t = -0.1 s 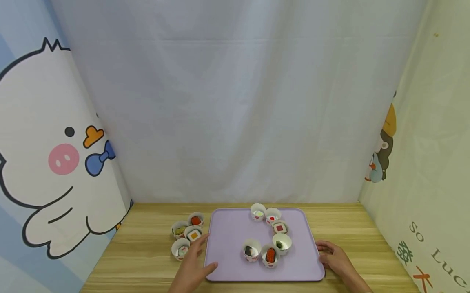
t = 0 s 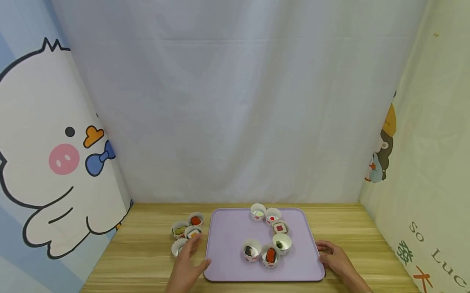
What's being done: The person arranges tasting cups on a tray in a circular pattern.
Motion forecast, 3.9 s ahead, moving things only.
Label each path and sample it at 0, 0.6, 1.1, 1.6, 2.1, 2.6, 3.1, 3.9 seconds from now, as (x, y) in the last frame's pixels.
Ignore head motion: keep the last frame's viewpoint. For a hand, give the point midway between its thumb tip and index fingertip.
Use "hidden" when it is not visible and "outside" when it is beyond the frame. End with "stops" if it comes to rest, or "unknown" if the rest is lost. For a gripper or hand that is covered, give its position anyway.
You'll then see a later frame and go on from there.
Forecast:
paper cup with white and pink sushi: (178, 248) (178, 248) (178, 248) (181, 249) (181, 249) (181, 251) (175, 247) (196, 239)
left hand: (206, 240) (181, 235) (177, 239) (181, 241) (184, 243) (185, 245) (179, 240) (200, 234)

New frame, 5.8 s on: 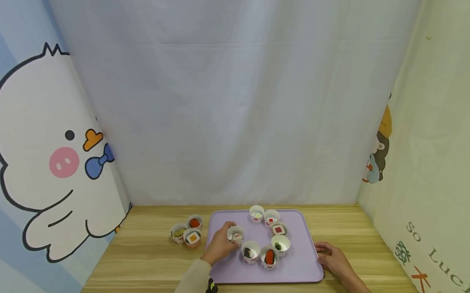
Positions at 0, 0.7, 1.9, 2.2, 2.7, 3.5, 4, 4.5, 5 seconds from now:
left hand: (233, 230) (238, 233) (235, 238) (233, 237) (228, 230) (216, 226) (200, 221) (187, 218) (178, 221)

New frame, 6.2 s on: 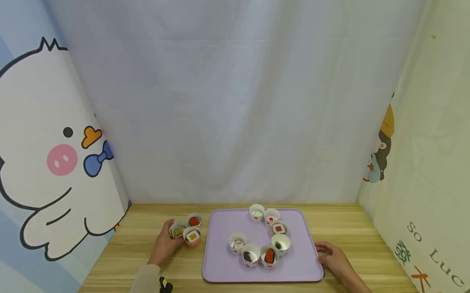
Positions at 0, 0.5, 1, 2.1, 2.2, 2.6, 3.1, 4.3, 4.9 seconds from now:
paper cup with yellow-green sushi: (178, 231) (178, 231) (176, 232) (177, 234) (177, 234) (177, 234) (173, 235) (181, 221) (203, 214)
left hand: (179, 224) (180, 226) (180, 226) (179, 229) (180, 229) (180, 231) (177, 229) (184, 215) (205, 209)

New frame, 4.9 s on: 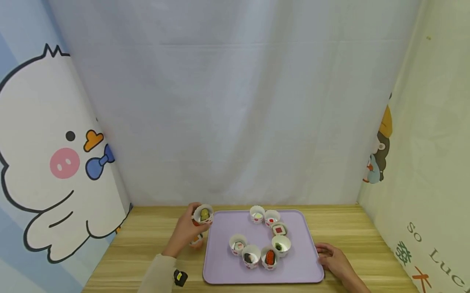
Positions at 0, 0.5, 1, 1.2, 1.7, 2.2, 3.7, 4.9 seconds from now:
paper cup with yellow-green sushi: (203, 215) (221, 215) (234, 218) (238, 220) (243, 221) (243, 223) (235, 230) (232, 232)
left hand: (205, 211) (222, 211) (234, 214) (237, 216) (241, 219) (241, 221) (236, 223) (222, 223)

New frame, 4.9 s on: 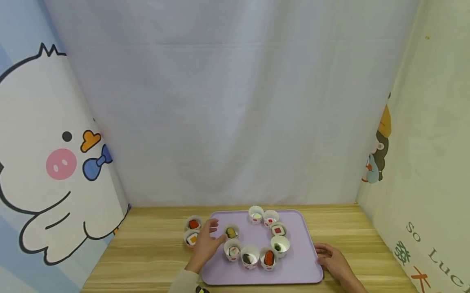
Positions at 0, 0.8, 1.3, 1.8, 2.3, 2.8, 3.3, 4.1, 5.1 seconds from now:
paper cup with orange-centered square sushi: (192, 239) (192, 239) (192, 239) (193, 239) (193, 240) (193, 243) (195, 245) (194, 238) (213, 215)
left hand: (220, 224) (195, 224) (192, 228) (195, 232) (197, 233) (197, 236) (199, 239) (198, 232) (216, 211)

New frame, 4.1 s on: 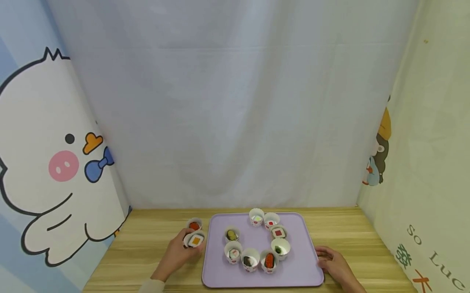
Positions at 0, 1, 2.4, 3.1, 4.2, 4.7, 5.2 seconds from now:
paper cup with orange-centered square sushi: (195, 240) (213, 217) (238, 215) (237, 222) (234, 224) stops
left hand: (199, 234) (217, 213) (238, 210) (237, 216) (233, 218) (230, 213) (217, 207)

